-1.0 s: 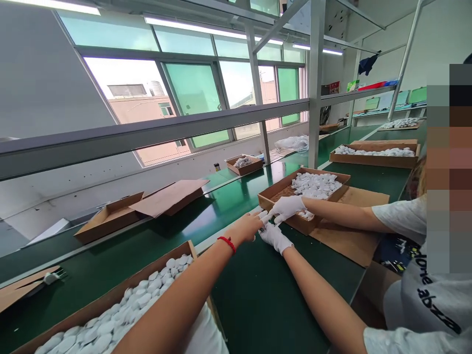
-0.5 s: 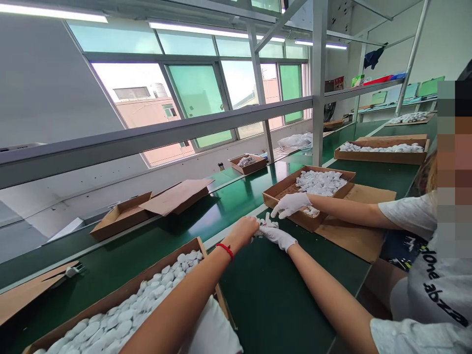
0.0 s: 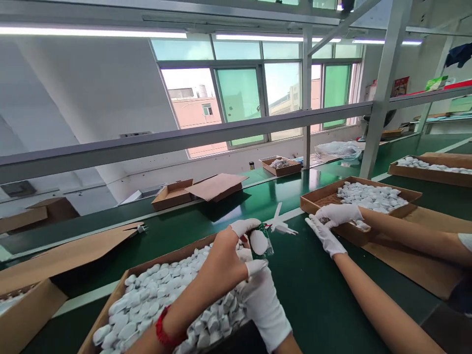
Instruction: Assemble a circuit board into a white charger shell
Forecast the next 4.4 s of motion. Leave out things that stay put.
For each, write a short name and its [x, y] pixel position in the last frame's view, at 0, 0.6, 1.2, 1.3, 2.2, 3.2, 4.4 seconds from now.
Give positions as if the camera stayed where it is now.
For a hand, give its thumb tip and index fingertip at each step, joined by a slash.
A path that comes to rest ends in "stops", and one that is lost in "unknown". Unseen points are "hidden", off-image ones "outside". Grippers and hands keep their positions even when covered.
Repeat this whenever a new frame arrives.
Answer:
circuit board with attached white charger plate: [257, 242] [183, 272] [203, 279] [206, 283] [187, 296] [171, 333] outside
left hand: [261, 259]/[264, 228] [158, 271]/[196, 265] [208, 294]/[208, 271] [211, 303]/[207, 279] [200, 308]/[202, 266] outside/[218, 253] outside/[220, 252]

